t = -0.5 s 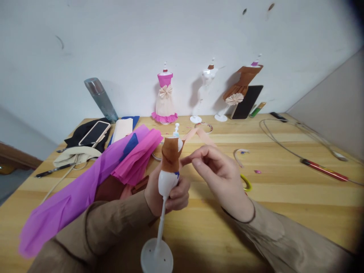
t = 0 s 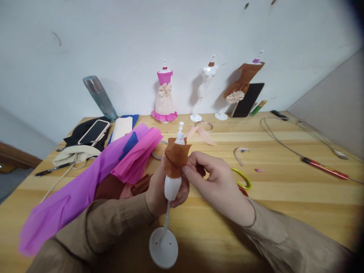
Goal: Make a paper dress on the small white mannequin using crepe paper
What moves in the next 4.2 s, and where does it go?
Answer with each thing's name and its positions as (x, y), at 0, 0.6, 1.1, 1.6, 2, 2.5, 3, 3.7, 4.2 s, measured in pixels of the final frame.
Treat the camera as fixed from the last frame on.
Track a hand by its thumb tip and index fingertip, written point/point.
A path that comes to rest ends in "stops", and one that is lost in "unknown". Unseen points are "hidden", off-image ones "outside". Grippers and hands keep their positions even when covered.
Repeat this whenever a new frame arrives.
small white mannequin: (172, 187) (178, 189) (176, 189) (176, 192) (175, 193) (176, 193) (181, 180) (180, 178) (187, 168)
brown crepe paper bodice: (176, 157) (186, 161) (180, 160) (181, 162) (180, 161) (177, 162) (177, 150) (180, 148) (197, 150)
left hand: (165, 152)/(180, 189) (166, 154)/(187, 186) (166, 153)/(190, 184) (177, 164)/(180, 196) (172, 157)/(182, 194) (180, 165)/(182, 198) (167, 154)/(183, 164) (175, 155)/(186, 161) (164, 147)/(164, 126)
right hand: (185, 166)/(192, 178) (189, 167)/(193, 182) (181, 171)/(193, 180) (181, 170)/(190, 180) (184, 170)/(191, 181) (175, 169)/(194, 181) (188, 166)/(193, 173) (184, 163)/(186, 165) (191, 163)/(194, 162)

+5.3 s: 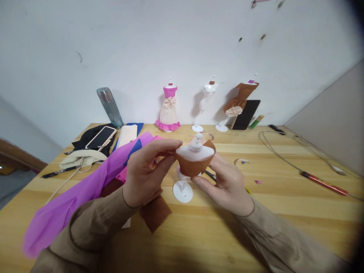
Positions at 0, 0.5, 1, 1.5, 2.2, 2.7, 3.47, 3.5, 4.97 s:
small white mannequin: (189, 174) (188, 175) (189, 175) (189, 173) (193, 174) (199, 171) (201, 175) (201, 175) (204, 171)
brown crepe paper bodice: (194, 166) (194, 167) (194, 168) (195, 159) (198, 159) (209, 161) (207, 164) (207, 164) (210, 165)
left hand: (175, 157)/(182, 144) (174, 160)/(183, 157) (177, 165)/(181, 161) (181, 170)/(185, 168) (186, 164)/(193, 152) (205, 168)/(213, 160) (199, 159)/(202, 165) (199, 159)/(201, 165) (206, 168)/(203, 171)
right hand: (191, 174)/(191, 172) (191, 175)/(191, 172) (190, 176)/(193, 175) (191, 169)/(193, 168) (197, 167)/(194, 166) (222, 157)/(217, 148) (222, 153)/(215, 161) (223, 152)/(216, 162) (223, 158)/(215, 161)

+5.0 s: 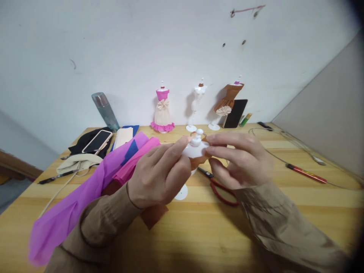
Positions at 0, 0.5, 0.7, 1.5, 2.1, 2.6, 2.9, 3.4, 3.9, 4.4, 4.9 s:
left hand: (192, 164)/(190, 167) (188, 164)/(187, 165) (187, 166)/(187, 164) (179, 160)/(181, 166) (180, 159)/(180, 166) (184, 166)/(180, 171) (185, 162)/(181, 166) (186, 157)/(180, 164) (175, 152)/(182, 143) (176, 149)/(183, 147) (181, 148)/(186, 140)

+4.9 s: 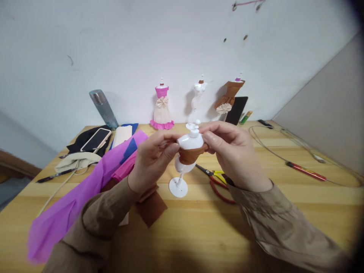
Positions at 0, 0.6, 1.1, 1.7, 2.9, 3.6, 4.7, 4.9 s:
small white mannequin: (185, 165) (185, 165) (185, 166) (184, 165) (180, 172) (185, 171) stops
brown crepe paper bodice: (190, 155) (190, 156) (190, 158) (189, 158) (182, 164) (190, 161) stops
left hand: (179, 145)/(184, 138) (166, 143)/(175, 142) (183, 148)/(184, 146) (172, 136)/(179, 134) (175, 145)/(180, 140) (178, 150)/(190, 141) (175, 152)/(180, 151) (175, 152)/(181, 150)
right hand: (200, 133)/(198, 136) (202, 133)/(199, 135) (201, 134)/(198, 137) (199, 133)/(198, 139) (197, 146)/(186, 148) (205, 141)/(199, 148) stops

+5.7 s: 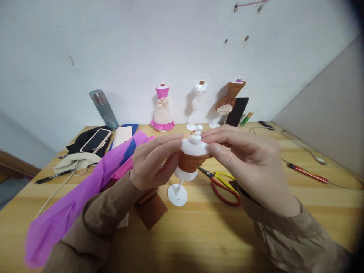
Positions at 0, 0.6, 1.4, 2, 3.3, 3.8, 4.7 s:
small white mannequin: (187, 172) (186, 172) (185, 172) (185, 171) (184, 160) (183, 158) (184, 173)
brown crepe paper bodice: (192, 162) (191, 163) (189, 161) (190, 160) (186, 149) (187, 144) (186, 152)
left hand: (177, 153)/(189, 148) (181, 158)/(190, 152) (178, 153)/(187, 149) (180, 156)/(192, 149) (177, 141)/(183, 145) (183, 144)/(185, 148) (192, 151)/(193, 158)
right hand: (205, 143)/(200, 148) (206, 149)/(202, 147) (204, 158)/(197, 156) (209, 160)/(199, 156) (183, 152)/(191, 117) (187, 149)/(189, 121) (196, 151)/(195, 155)

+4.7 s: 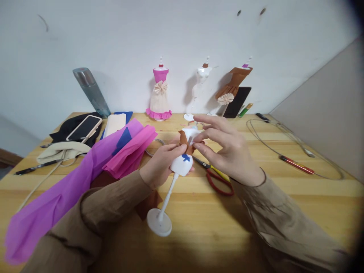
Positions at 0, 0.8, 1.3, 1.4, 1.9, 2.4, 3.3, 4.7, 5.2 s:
small white mannequin: (181, 165) (183, 168) (183, 169) (182, 167) (185, 169) (186, 170) (186, 171) (175, 147) (186, 141)
brown crepe paper bodice: (185, 143) (186, 143) (189, 148) (189, 147) (192, 149) (191, 149) (188, 148) (174, 128) (191, 118)
left hand: (192, 142)/(192, 150) (195, 146)/(197, 153) (194, 155)/(195, 160) (192, 154)/(194, 158) (192, 154)/(194, 161) (193, 156)/(196, 163) (194, 157)/(194, 162) (169, 123)/(189, 127) (154, 127)/(165, 124)
right hand: (196, 143)/(195, 146) (191, 149)/(191, 152) (195, 157)/(189, 142) (200, 156)/(193, 137) (207, 140)/(207, 144) (203, 143)/(199, 140) (188, 145)/(189, 118) (168, 159)/(169, 147) (186, 150)/(180, 141)

